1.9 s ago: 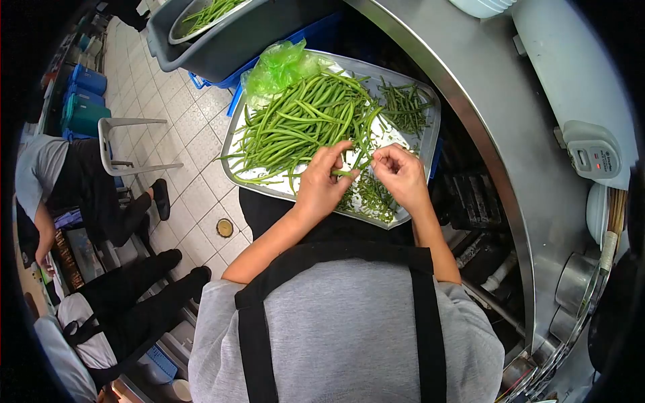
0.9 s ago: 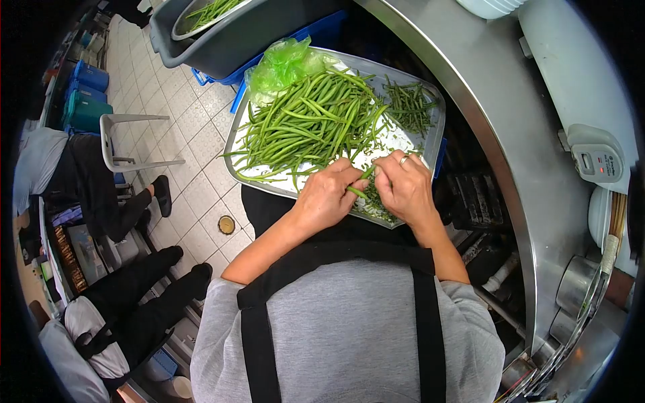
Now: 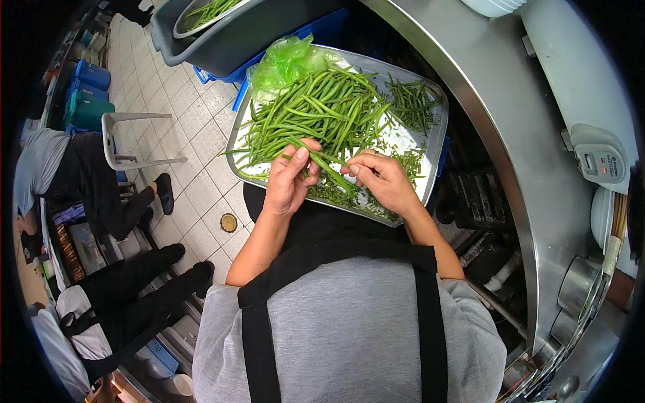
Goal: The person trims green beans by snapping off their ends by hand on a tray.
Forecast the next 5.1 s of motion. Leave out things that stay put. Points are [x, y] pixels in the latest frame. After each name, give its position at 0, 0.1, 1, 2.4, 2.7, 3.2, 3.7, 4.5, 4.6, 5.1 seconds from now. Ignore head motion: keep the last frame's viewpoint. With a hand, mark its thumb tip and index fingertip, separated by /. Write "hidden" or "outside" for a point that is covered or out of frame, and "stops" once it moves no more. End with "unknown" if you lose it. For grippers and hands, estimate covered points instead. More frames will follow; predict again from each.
bunch of green beans: [319, 161] [318, 161] [321, 164] [342, 183] [338, 183] [312, 161] [315, 193] [331, 184] [328, 183] [313, 175]
left hand: [302, 149]/[315, 145] [303, 151]/[316, 147] [311, 150]/[318, 151] [351, 187]/[350, 181] [352, 184]/[350, 181] [309, 150]/[322, 154] [338, 185]/[343, 180] [344, 188]/[340, 181] [343, 186]/[340, 182] [332, 170]/[338, 181]
right hand: [353, 169]/[345, 169] [355, 166]/[347, 168] [374, 164]/[370, 158] [362, 172]/[367, 169] [366, 171]/[360, 175] [358, 179]/[354, 171] [351, 177]/[350, 179] [361, 180]/[364, 179] [361, 180]/[363, 177] [380, 156]/[374, 151]

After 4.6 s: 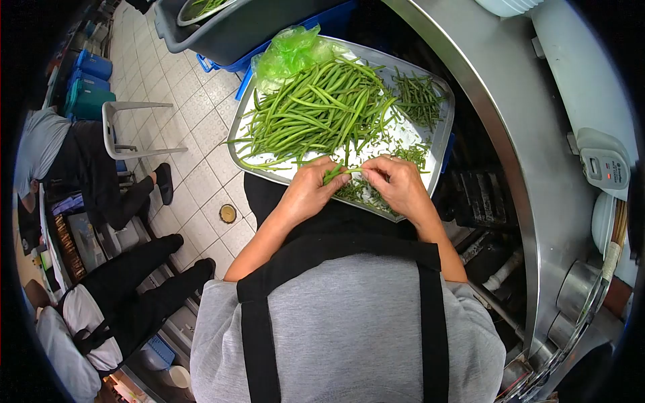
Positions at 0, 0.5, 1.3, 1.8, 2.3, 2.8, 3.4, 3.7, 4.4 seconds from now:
bunch of green beans: [332, 175] [317, 166] [309, 160] [319, 170] [340, 179] [317, 168] [327, 181] [319, 179] [346, 185]
green bean: hidden hidden hidden hidden hidden hidden hidden [397, 112] [366, 178]
left hand: [347, 179]/[344, 174] [337, 162]/[342, 174] [324, 157]/[331, 157] [341, 165]/[350, 159] [350, 181]/[350, 170] [334, 154]/[342, 157] [348, 174]/[354, 172] [338, 173]/[342, 175] [353, 189]/[360, 176]
right hand: [366, 173]/[368, 170] [386, 149]/[380, 144] [374, 151]/[372, 146] [368, 174]/[369, 167] [375, 171]/[371, 162] [368, 166]/[364, 163] [379, 158]/[378, 159] [390, 130]/[395, 134] [386, 180]/[385, 177]

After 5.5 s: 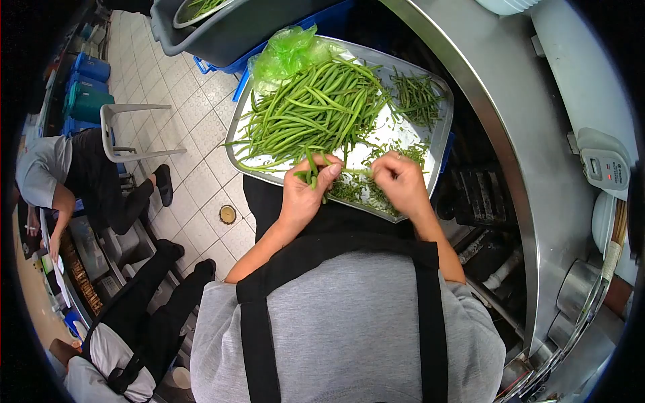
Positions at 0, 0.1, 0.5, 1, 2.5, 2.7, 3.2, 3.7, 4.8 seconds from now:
bunch of green beans: [311, 173] [303, 174] [311, 171] [340, 195] [303, 172] [292, 166] [313, 168] [344, 184] [316, 171]
green bean: hidden hidden [386, 91] [367, 169] [342, 168] hidden hidden hidden hidden
green bean: hidden hidden hidden hidden hidden hidden [384, 151] [363, 171] [344, 168]
left hand: [336, 165]/[338, 165] [329, 163]/[332, 162] [333, 165]/[329, 168] [358, 184]/[364, 164] [320, 156]/[328, 156] [310, 153]/[318, 154] [335, 161]/[335, 162] [356, 183]/[353, 176] [336, 160]/[343, 160]
right hand: [379, 168]/[374, 170] [390, 149]/[384, 153] [385, 96]/[388, 86] [384, 172]/[383, 167] [376, 173]/[373, 173] [397, 144]/[397, 144] [406, 163]/[409, 158] [383, 175]/[384, 170] [357, 177]/[355, 169]

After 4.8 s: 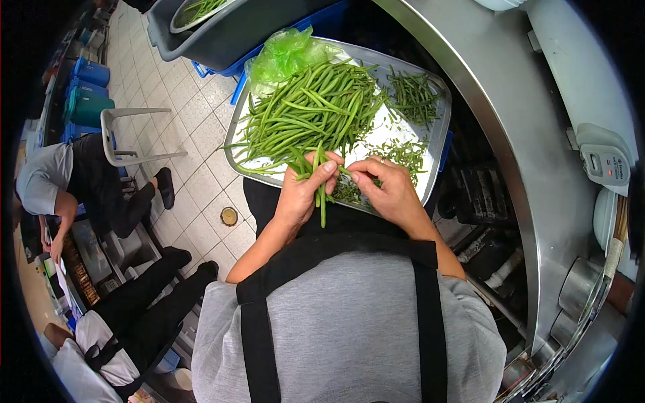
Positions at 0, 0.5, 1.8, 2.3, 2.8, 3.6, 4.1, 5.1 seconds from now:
bunch of green beans: [313, 173] [315, 178] [345, 184] [322, 174] [313, 180] [308, 168] [306, 168] [330, 182]
green bean: hidden hidden hidden hidden hidden [349, 148] [332, 170] [348, 172]
left hand: [332, 162]/[339, 162] [337, 172]/[342, 171] [358, 187]/[358, 178] [344, 170]/[346, 171] [339, 173]/[341, 171] [328, 163]/[329, 158] [320, 155]/[326, 156] [353, 181]/[355, 185]
right hand: [355, 178]/[352, 170] [361, 170]/[356, 166] [380, 186]/[381, 179] [386, 152]/[377, 154] [371, 172]/[365, 181] [348, 166]/[355, 168] [348, 181]/[341, 181] [367, 165]/[358, 159]

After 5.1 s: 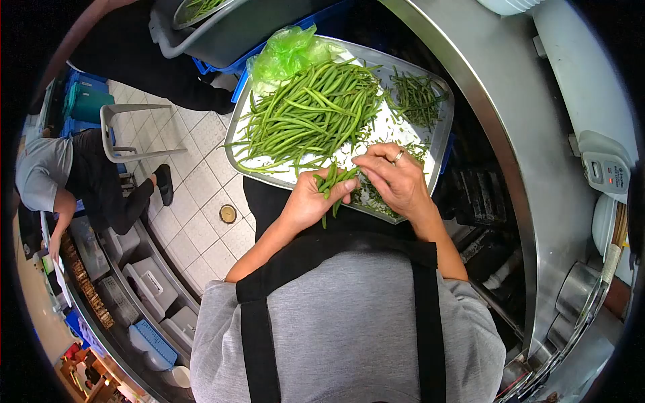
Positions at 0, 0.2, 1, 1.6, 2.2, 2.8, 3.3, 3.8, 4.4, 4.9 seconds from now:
bunch of green beans: [332, 183] [332, 184] [322, 172] [334, 179] [334, 179] [297, 165] [298, 169] [302, 172] [311, 172] [341, 182]
green bean: hidden hidden [353, 150] [357, 174] [347, 168] [335, 160] [338, 167] hidden hidden hidden
green bean: hidden hidden hidden hidden hidden hidden hidden hidden [342, 113] [359, 174]
left hand: [355, 182]/[356, 187] [356, 185]/[359, 190] [344, 174]/[340, 166] [350, 182]/[347, 174] [350, 178]/[346, 173] [317, 156]/[322, 154] [319, 159]/[324, 156] [322, 164]/[327, 164] [337, 171]/[331, 166] [353, 183]/[349, 166]
right hand: [369, 166]/[360, 161] [379, 160]/[376, 160] [361, 138]/[364, 144] [370, 173]/[366, 173] [386, 150]/[382, 157] [365, 176]/[360, 171] [363, 175]/[360, 181] [409, 140]/[409, 138] [355, 127]/[360, 124] [373, 182]/[373, 176]

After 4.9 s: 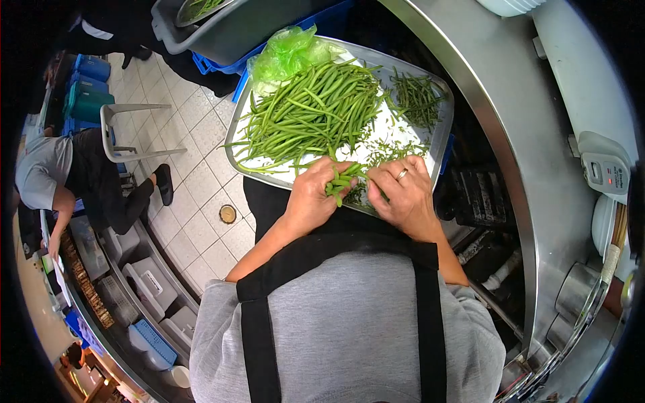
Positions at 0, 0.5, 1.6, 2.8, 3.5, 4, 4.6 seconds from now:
bunch of green beans: [341, 182] [343, 182] [302, 170] [311, 168] [292, 165] [293, 168] [291, 161]
green bean: [359, 174] [364, 171] [337, 174] hidden hidden hidden hidden
left hand: [353, 183]/[349, 166] [360, 187]/[355, 178] [314, 160]/[322, 160] [336, 167]/[336, 167] [309, 154]/[311, 149] [304, 155]/[306, 152] [314, 153]/[308, 151]
right hand: [373, 182]/[373, 177] [379, 168]/[377, 164] [362, 180]/[357, 186] [369, 152]/[368, 144] [352, 182]/[353, 182] [357, 149]/[359, 147] [331, 143]/[332, 132]

